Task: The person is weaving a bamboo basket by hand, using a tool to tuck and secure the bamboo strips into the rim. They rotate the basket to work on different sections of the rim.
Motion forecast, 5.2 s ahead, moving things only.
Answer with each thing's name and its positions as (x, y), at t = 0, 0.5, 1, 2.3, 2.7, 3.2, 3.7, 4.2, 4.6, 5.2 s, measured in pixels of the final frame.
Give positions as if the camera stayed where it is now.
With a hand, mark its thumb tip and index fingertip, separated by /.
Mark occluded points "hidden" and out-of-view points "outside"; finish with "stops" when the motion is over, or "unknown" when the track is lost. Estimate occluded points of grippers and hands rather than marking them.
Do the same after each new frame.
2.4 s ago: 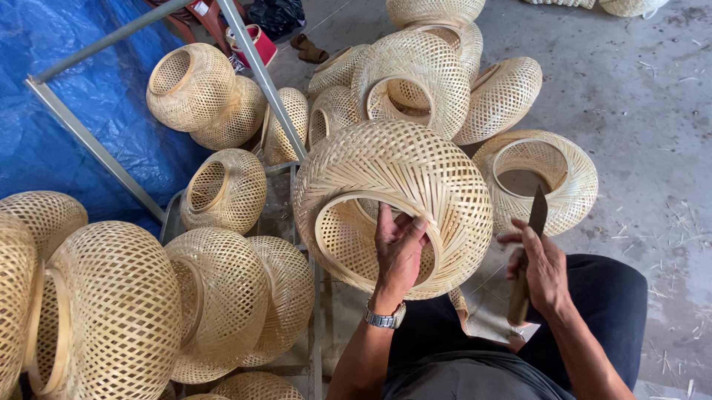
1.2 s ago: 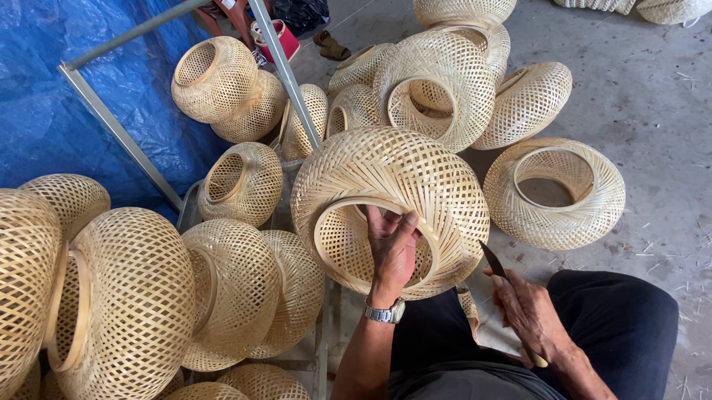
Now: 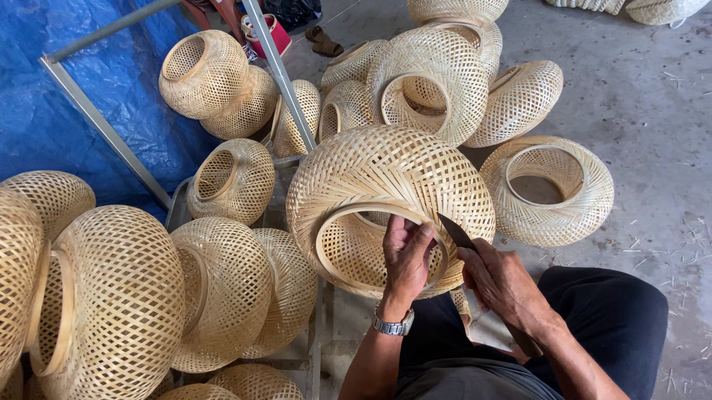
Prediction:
round woven bamboo basket: (390, 211) (392, 213) (393, 211) (404, 209) (406, 209) (404, 209) (404, 211) (412, 217) (422, 220) (436, 223)
knife with wooden handle: (489, 286) (490, 284) (490, 285) (497, 276) (493, 283) (490, 289) (490, 292) (530, 267) (523, 295) (560, 255)
left hand: (428, 227)/(422, 202) (432, 228)/(426, 203) (433, 228)/(427, 201) (433, 227)/(431, 205) (428, 223)/(429, 219) (431, 221)/(429, 215) (437, 222)/(433, 216) (447, 227)/(440, 221) (467, 241)/(460, 218) (478, 248)/(479, 230)
right hand: (463, 254)/(466, 268) (467, 253)/(467, 260) (465, 255)/(472, 254) (465, 246)/(461, 265) (467, 249)/(462, 272) (465, 256)/(458, 269) (466, 257)/(465, 276) (483, 250)/(520, 198) (484, 270)/(516, 238) (502, 257)/(495, 230)

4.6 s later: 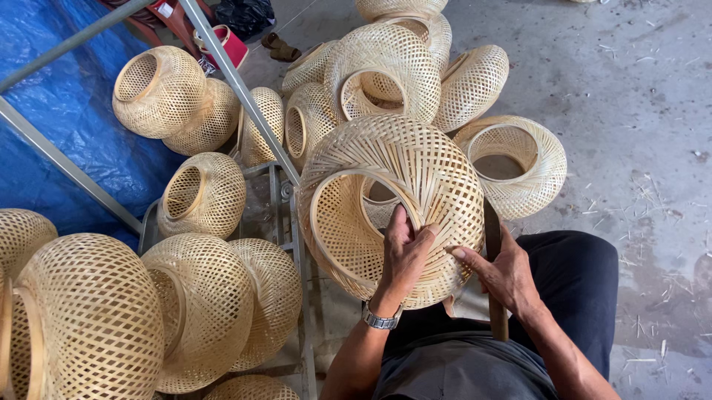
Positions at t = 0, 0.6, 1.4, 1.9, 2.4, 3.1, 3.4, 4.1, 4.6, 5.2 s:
round woven bamboo basket: (392, 211) (406, 213) (407, 214) (400, 212) (398, 211) (397, 213) (395, 213) (389, 215) (385, 217) (380, 221)
knife with wooden handle: (495, 270) (523, 228) (523, 231) (528, 229) (513, 243) (524, 285) (523, 279) (504, 296) (499, 303) (498, 304)
left hand: (435, 226)/(427, 205) (448, 232)/(447, 214) (448, 233)/(447, 216) (435, 230)/(436, 206) (441, 233)/(438, 211) (444, 232)/(441, 220) (446, 233)/(440, 224) (449, 238)/(445, 226) (451, 237)/(446, 229) (452, 236)/(447, 231)
right hand: (456, 252)/(483, 218) (470, 237)/(461, 212) (466, 239)/(460, 217) (491, 208)/(503, 183) (474, 226)/(487, 189) (494, 252)/(494, 262) (481, 263)/(482, 237) (482, 281)/(483, 273) (484, 282)/(481, 267) (472, 254)/(464, 271)

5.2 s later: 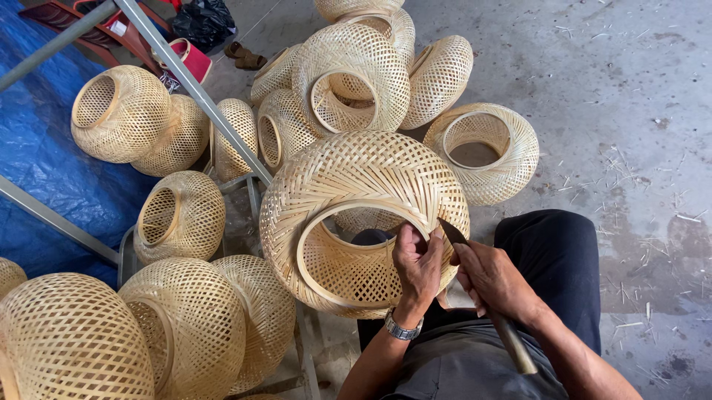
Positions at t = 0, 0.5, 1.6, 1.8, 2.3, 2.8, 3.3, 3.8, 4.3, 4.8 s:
round woven bamboo basket: (365, 224) (365, 220) (366, 218) (362, 220) (366, 217) (371, 217) (386, 220) (392, 222) stops
knife with wooden handle: (489, 296) (495, 264) (499, 264) (500, 264) (496, 264) (497, 237) (513, 214) (507, 212) (504, 213) (513, 216)
left hand: (438, 232)/(433, 228) (427, 233)/(423, 229) (423, 227)/(421, 228) (423, 226)/(422, 223) (420, 228)/(418, 222) (409, 230)/(406, 227) (430, 236)/(424, 223) (431, 241)/(427, 223) (425, 239)/(425, 224) (431, 242)/(428, 225)
right hand: (460, 248)/(453, 266) (461, 236)/(461, 259) (458, 239)/(469, 237) (457, 242)/(467, 236) (456, 243)/(458, 259) (453, 238)/(459, 191) (461, 234)/(446, 200) (460, 245)/(439, 209) (461, 250)/(437, 218) (457, 246)/(440, 207)

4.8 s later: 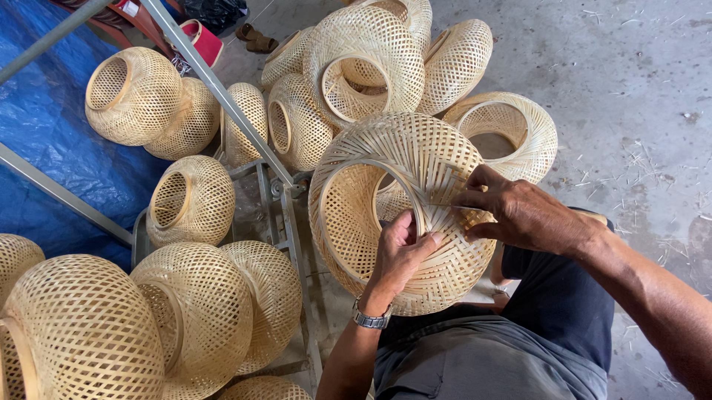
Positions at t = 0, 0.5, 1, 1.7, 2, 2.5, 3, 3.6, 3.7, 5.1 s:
round woven bamboo basket: (402, 213) (399, 207) (397, 207) (386, 199) (384, 198) (382, 202) (379, 202) (375, 205) (374, 206) (386, 203)
knife with wooden handle: (526, 212) (530, 216) (515, 230) (498, 248) (498, 247) (500, 254) (525, 262) (509, 276) (512, 278) (553, 239)
left hand: (439, 236)/(437, 219) (422, 226)/(423, 222) (438, 231)/(432, 221) (423, 227)/(421, 193) (420, 217)/(426, 211) (435, 223)/(425, 210) (430, 228)/(417, 208) (432, 229)/(418, 211) (433, 230)/(420, 211) (436, 233)/(426, 211)
right hand: (466, 241)/(450, 201) (484, 207)/(491, 167) (472, 221)/(484, 171) (464, 232)/(481, 193) (468, 235)/(484, 196) (468, 242)/(482, 201) (513, 227)/(504, 233) (486, 260)/(481, 248) (481, 250)/(486, 259) (495, 240)/(499, 199)

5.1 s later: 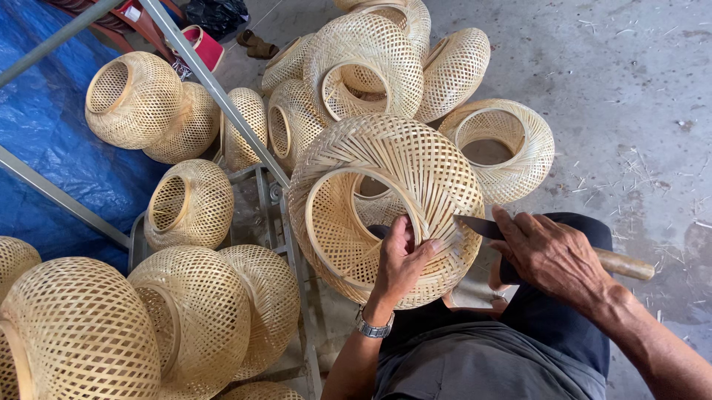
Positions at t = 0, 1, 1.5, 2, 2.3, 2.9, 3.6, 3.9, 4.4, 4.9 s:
round woven bamboo basket: (386, 210) (392, 210) (388, 211) (372, 206) (357, 209) (352, 214) (344, 219) (347, 217) stops
knife with wooden handle: (553, 247) (570, 240) (578, 239) (540, 266) (487, 287) (462, 282) (467, 268) (464, 261) (464, 267) (456, 273)
left hand: (437, 241)/(426, 219) (444, 245)/(436, 221) (448, 245)/(432, 215) (426, 224)/(416, 213) (398, 223)/(383, 195) (405, 230)/(397, 205) (404, 231)/(398, 207) (399, 230)/(392, 204) (393, 234)/(387, 208) (393, 233)/(393, 212)
right hand: (495, 248)/(498, 207) (494, 248)/(486, 205) (489, 244)/(502, 234) (486, 249)/(485, 211) (459, 255)/(454, 257) (434, 247)/(440, 248) (437, 235)/(440, 249) (433, 233)/(437, 248) (434, 235)/(424, 250) (429, 232)/(426, 253)

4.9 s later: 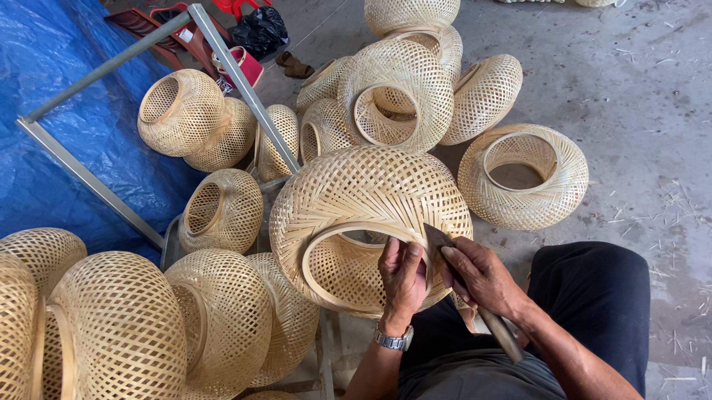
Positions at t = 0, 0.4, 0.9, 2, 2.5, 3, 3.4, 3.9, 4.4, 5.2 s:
round woven bamboo basket: (372, 231) (373, 232) (371, 231) (380, 228) (390, 222) (392, 222) (387, 225) (386, 226) (386, 226) (390, 219)
knife with wooden handle: (475, 291) (485, 284) (500, 276) (523, 247) (529, 294) (508, 288) (497, 299) (498, 302) (506, 285) (509, 287)
left hand: (413, 247)/(414, 227) (415, 248)/(410, 223) (413, 249)/(409, 227) (420, 243)/(423, 228) (422, 234)/(428, 229) (425, 235)/(418, 236) (437, 240)/(425, 226) (438, 242)/(426, 227) (438, 245)/(428, 226) (422, 229)/(422, 233)
right hand: (449, 249)/(445, 269) (454, 263)/(456, 258) (465, 259)/(461, 246) (463, 236)/(465, 234) (493, 265)/(493, 283) (487, 256)/(480, 259) (465, 268)/(475, 272) (463, 266)/(474, 270) (468, 252)/(463, 267) (473, 256)/(490, 227)

